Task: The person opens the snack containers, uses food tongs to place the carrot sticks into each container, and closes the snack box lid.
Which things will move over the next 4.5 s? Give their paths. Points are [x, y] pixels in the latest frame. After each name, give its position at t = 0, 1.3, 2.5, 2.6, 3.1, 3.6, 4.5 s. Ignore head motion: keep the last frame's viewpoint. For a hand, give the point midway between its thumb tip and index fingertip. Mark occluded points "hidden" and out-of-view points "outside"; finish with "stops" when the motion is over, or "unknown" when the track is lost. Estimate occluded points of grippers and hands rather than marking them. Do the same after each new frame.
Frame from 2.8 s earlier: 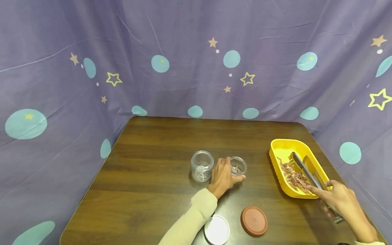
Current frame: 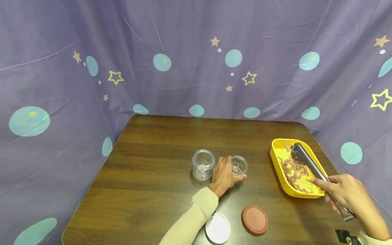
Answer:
metal food tongs: [318, 175] [262, 172] [275, 178] [278, 178] [315, 178] [322, 186] [317, 188]
bunch of carrot sticks: [293, 151] [238, 162] stops
right hand: [313, 187] [257, 180] [270, 187] [273, 187] [309, 188] [317, 197] [310, 196]

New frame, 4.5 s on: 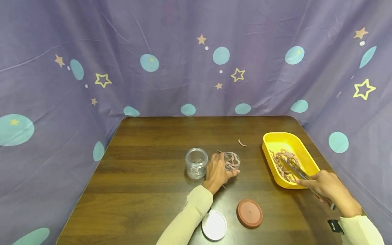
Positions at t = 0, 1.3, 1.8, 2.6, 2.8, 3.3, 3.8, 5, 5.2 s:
metal food tongs: [306, 179] [273, 160] [255, 165] [258, 168] [256, 169] [255, 169] [258, 168] [256, 167] [255, 167]
bunch of carrot sticks: [284, 159] [247, 147] [229, 157] [231, 160] stops
right hand: [300, 187] [272, 172] [248, 174] [253, 173] [251, 176] [250, 174] [255, 171] [253, 172] [251, 172]

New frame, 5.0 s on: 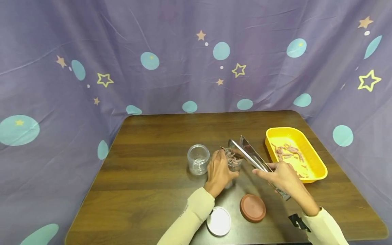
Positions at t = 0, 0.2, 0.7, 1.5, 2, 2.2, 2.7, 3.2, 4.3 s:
metal food tongs: [258, 163] [257, 163] [251, 165] [258, 167] [261, 166] [266, 164] [300, 161] [314, 164] [304, 173]
left hand: [226, 160] [226, 160] [215, 160] [198, 148] [197, 151] [197, 152] stops
right hand: [255, 168] [253, 168] [247, 172] [254, 176] [258, 174] [263, 173] [297, 172] [313, 176] [300, 182]

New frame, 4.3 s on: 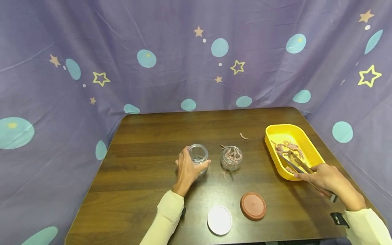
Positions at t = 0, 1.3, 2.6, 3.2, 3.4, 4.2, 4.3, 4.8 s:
metal food tongs: [304, 171] [313, 162] [228, 154] [222, 159] [224, 158] [283, 157] [291, 156] [304, 157]
bunch of carrot sticks: [284, 152] [287, 145] [199, 141] [196, 154] hidden hidden hidden hidden
right hand: [299, 180] [305, 167] [223, 164] [217, 167] [219, 168] [277, 162] [285, 160] [301, 160]

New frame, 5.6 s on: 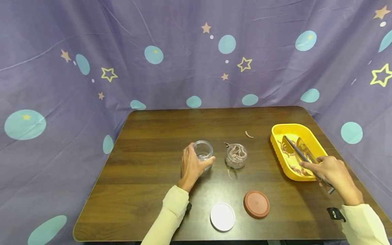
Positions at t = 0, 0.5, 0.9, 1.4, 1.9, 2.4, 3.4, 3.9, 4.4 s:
metal food tongs: [307, 159] [303, 160] [303, 161] [303, 162] [313, 160] [308, 153] [233, 151] [225, 156] [239, 152]
bunch of carrot sticks: hidden hidden hidden [289, 147] [294, 146] [284, 137] [204, 139] hidden hidden
right hand: [303, 163] [300, 168] [299, 169] [300, 172] [305, 168] [306, 164] [229, 161] [221, 166] [237, 163]

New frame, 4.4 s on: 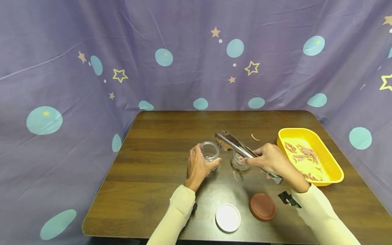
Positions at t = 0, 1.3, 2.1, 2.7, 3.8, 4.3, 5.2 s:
metal food tongs: [246, 153] [321, 162] [322, 164] [313, 157] [308, 156] [318, 155] [284, 141]
bunch of carrot sticks: hidden hidden hidden hidden [294, 147] [299, 144] [259, 126]
right hand: [244, 164] [315, 173] [316, 169] [307, 164] [305, 165] [313, 164] [278, 152]

